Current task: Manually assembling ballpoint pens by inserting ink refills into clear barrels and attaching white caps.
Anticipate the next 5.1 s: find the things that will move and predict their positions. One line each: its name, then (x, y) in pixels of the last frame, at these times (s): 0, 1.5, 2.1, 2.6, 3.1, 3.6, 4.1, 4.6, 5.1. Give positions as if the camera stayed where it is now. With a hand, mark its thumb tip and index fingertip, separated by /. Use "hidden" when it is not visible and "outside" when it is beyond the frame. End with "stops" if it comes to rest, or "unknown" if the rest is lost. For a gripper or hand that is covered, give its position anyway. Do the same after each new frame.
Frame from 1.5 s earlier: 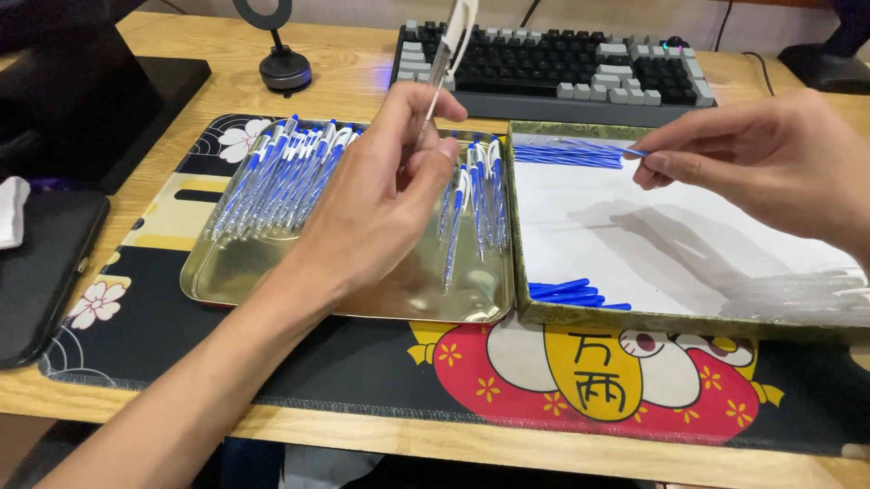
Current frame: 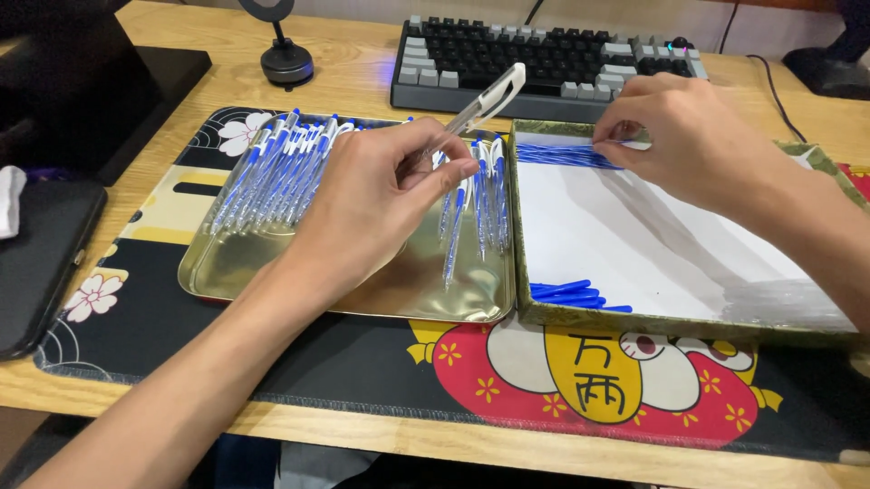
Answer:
clear pen barrel with white clip: (465, 120) (466, 112) (477, 122) (481, 126) (523, 213) (780, 242) (801, 280) (810, 278) hidden
left hand: (475, 166)/(466, 176) (474, 144)/(483, 150) (480, 152)/(489, 156) (485, 158)/(490, 164) (503, 228)/(492, 236) (481, 182)/(488, 176) (463, 191)/(479, 186) (442, 174)/(435, 153) (397, 182)/(386, 185)
right hand: (601, 145)/(599, 141) (667, 142)/(663, 127) (783, 156)/(784, 155) (791, 141)/(792, 142) (511, 235)/(483, 208) (808, 242)/(771, 228) (868, 309)/(834, 284) (788, 233)/(748, 232) (571, 189)/(561, 205)

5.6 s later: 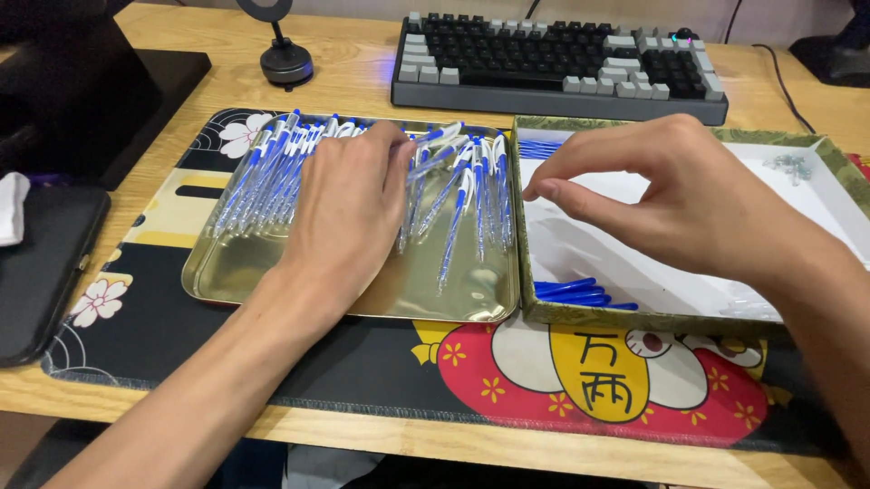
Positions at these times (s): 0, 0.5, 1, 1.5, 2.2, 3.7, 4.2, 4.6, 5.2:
clear pen barrel with white clip: (412, 149) (493, 131) (499, 143) (490, 159) (490, 151) (477, 140) (477, 126) (463, 113) (479, 138)
blue pen plunger: hidden hidden hidden hidden hidden (661, 99) (764, 37) (779, 22) (658, 123)
thin blue ink refill: hidden hidden hidden hidden hidden (574, 111) (638, 64) (646, 40) (571, 135)
left hand: (410, 144)/(403, 158) (478, 143)/(473, 196) (494, 170)/(479, 204) (492, 174)/(453, 220) (478, 168)/(490, 176) (433, 121)/(426, 204) (428, 116)/(421, 199) (414, 104)/(414, 189) (439, 125)/(440, 209)
right hand: (543, 192)/(535, 202) (523, 191)/(514, 200) (510, 212)/(502, 220) (506, 215)/(511, 234) (506, 207)/(513, 217) (702, 108)/(688, 85) (832, 27)/(797, 27) (857, 28)/(809, 17) (701, 117)/(690, 112)

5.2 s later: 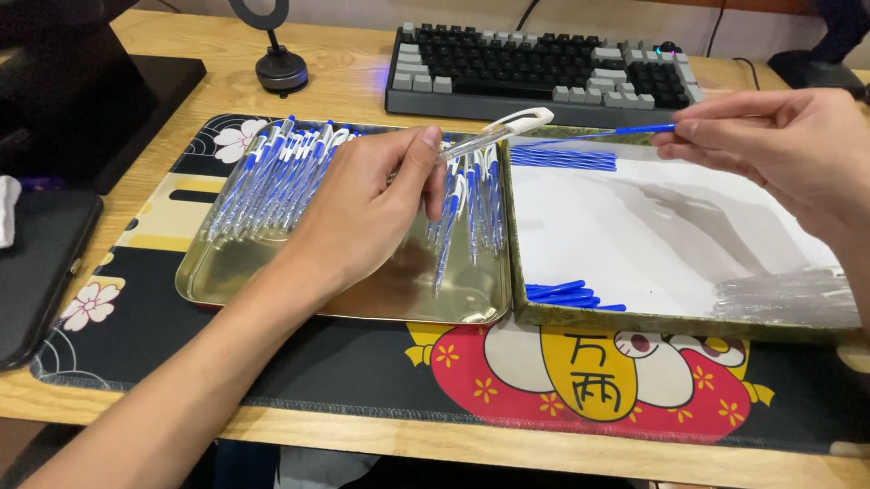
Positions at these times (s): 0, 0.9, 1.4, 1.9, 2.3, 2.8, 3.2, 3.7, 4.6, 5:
clear pen barrel with white clip: (476, 141) (477, 134) (607, 171) (582, 183) (579, 173) (568, 142) (513, 99) (509, 100) (503, 100) (513, 108)
blue pen plunger: (647, 129) (648, 125) (634, 139) (632, 150) (661, 143) (617, 165) (599, 199) (571, 280) stops
thin blue ink refill: (564, 140) (566, 138) (575, 145) (584, 153) (587, 155) hidden hidden hidden hidden hidden
small metal spring: hidden hidden hidden hidden (659, 198) hidden hidden hidden (758, 168) hidden
left hand: (438, 128)/(437, 210) (442, 126)/(439, 200) (604, 155)/(552, 175) (587, 168)/(539, 201) (580, 154)/(530, 194) (548, 122)/(523, 179) (477, 87)/(473, 156) (466, 92)/(467, 158) (459, 97)/(463, 161) (473, 106)/(479, 163)
right hand: (688, 124)/(678, 119) (678, 128)/(675, 115) (663, 138)/(660, 137) (658, 151)/(656, 148) (693, 144)/(691, 150) (649, 165)/(643, 159) (636, 203)/(624, 201) (616, 290)/(588, 292) (764, 160)/(765, 153) (749, 144)/(747, 136)

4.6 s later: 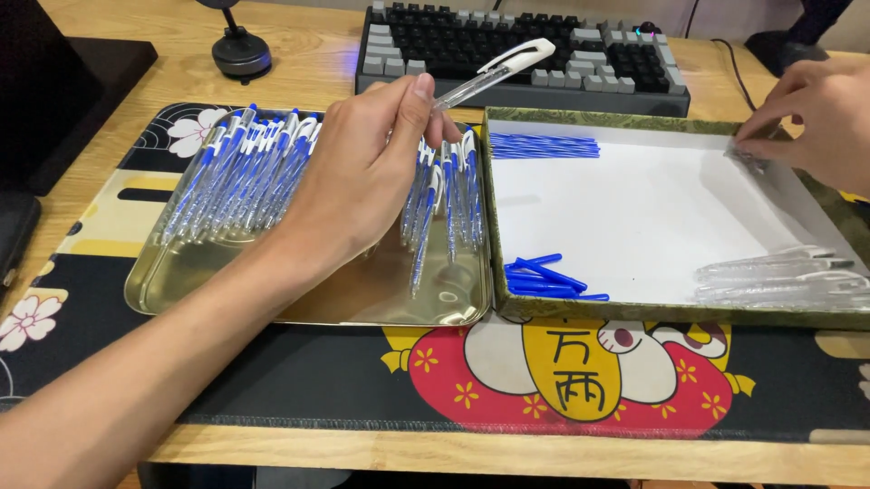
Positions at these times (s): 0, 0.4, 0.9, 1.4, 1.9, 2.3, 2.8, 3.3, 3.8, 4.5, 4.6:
clear pen barrel with white clip: (476, 86) (487, 94) (545, 181) (770, 254) (764, 256) (764, 256) (764, 256) hidden hidden hidden hidden
clear pen barrel with white clip: hidden hidden hidden hidden hidden hidden hidden hidden (405, 148) (427, 142) (429, 144)
left hand: (427, 82)/(434, 152) (441, 92)/(452, 155) (494, 158)/(472, 198) (465, 123)/(484, 174) (460, 121)/(478, 170) (459, 118)/(477, 168) (445, 121)/(458, 157) (430, 176)/(393, 199) (422, 149)/(400, 176) (439, 141)/(422, 146) (440, 144)/(417, 150)
right hand: (742, 144)/(743, 136) (728, 128)/(725, 120) (574, 199)/(555, 182) (836, 240)/(793, 228) (839, 267)/(798, 236) (820, 265)/(801, 256) (802, 260)/(765, 234) (729, 164)/(710, 167) (536, 159)/(524, 164) (434, 188)/(485, 229) (429, 195)/(483, 237)

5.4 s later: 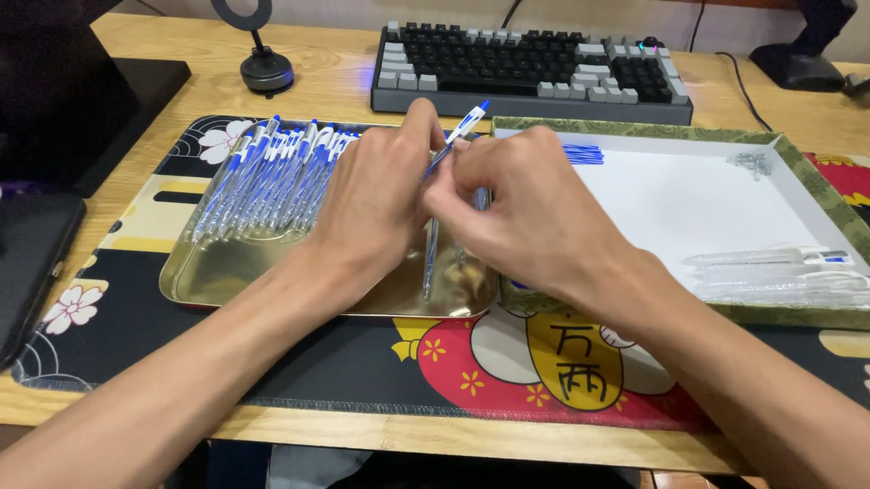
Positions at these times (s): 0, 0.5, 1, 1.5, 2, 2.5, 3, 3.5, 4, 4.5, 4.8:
clear pen barrel with white clip: (443, 152) (454, 136) (471, 136) (450, 109) (445, 106) (451, 151) (429, 132) (436, 104) (468, 167) (458, 160) (462, 167)
blue pen plunger: hidden (516, 88) (555, 109) (562, 216) (539, 273) stops
thin blue ink refill: hidden hidden hidden hidden hidden hidden (527, 146) (560, 130) (521, 156) (540, 145) (539, 148)
left hand: (433, 166)/(424, 156) (474, 145)/(439, 140) (477, 147)/(451, 153) (449, 121)/(444, 145) (444, 118)/(440, 143) (465, 156)/(466, 147) (451, 147)/(446, 126) (464, 125)/(431, 116) (462, 166)/(471, 157) (452, 157)/(459, 147) (452, 162)/(459, 154)
right hand: (440, 184)/(476, 232) (513, 78)/(511, 64) (582, 95)/(580, 83) (596, 208)/(580, 206) (557, 279)/(531, 269) (535, 182)/(510, 148) (576, 170)/(565, 163) (601, 155)/(588, 151) (566, 172)/(551, 167) (571, 144)/(571, 135) (561, 139)/(574, 129)

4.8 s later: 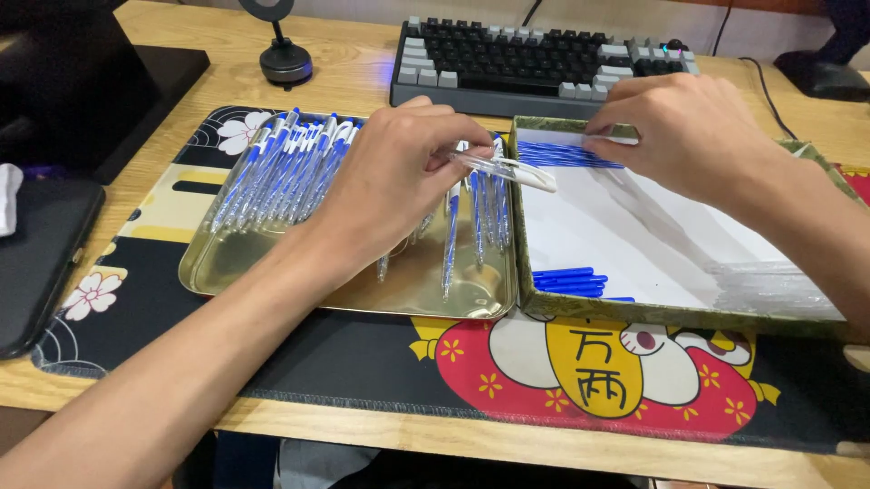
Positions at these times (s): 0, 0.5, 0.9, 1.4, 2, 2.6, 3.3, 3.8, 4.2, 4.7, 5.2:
clear pen barrel with white clip: (489, 166) (501, 164) (503, 164) (500, 167) (503, 182) (503, 179) (500, 177) (500, 177) (480, 195) (707, 153) (790, 266)
small metal spring: hidden hidden hidden hidden hidden hidden (752, 176) (750, 175) (740, 186) (730, 198) (719, 210)
left hand: (480, 160)/(488, 153) (503, 161)/(506, 161) (504, 159)/(514, 159) (504, 157)/(508, 161) (509, 169)/(506, 173) (503, 166)/(505, 170) (501, 165)/(503, 165) (503, 163)/(503, 169) (486, 189)/(479, 197) (494, 183)/(512, 141) (499, 175)/(508, 153)
right hand: (587, 141)/(600, 132) (538, 170)/(523, 163) (521, 176)/(517, 164) (760, 132)/(777, 123) (790, 151)/(806, 149) (770, 190)/(765, 184) (753, 177)/(760, 177) (758, 146)/(756, 146) (500, 204)/(501, 185) (674, 176)/(656, 157) (844, 272)/(818, 254)

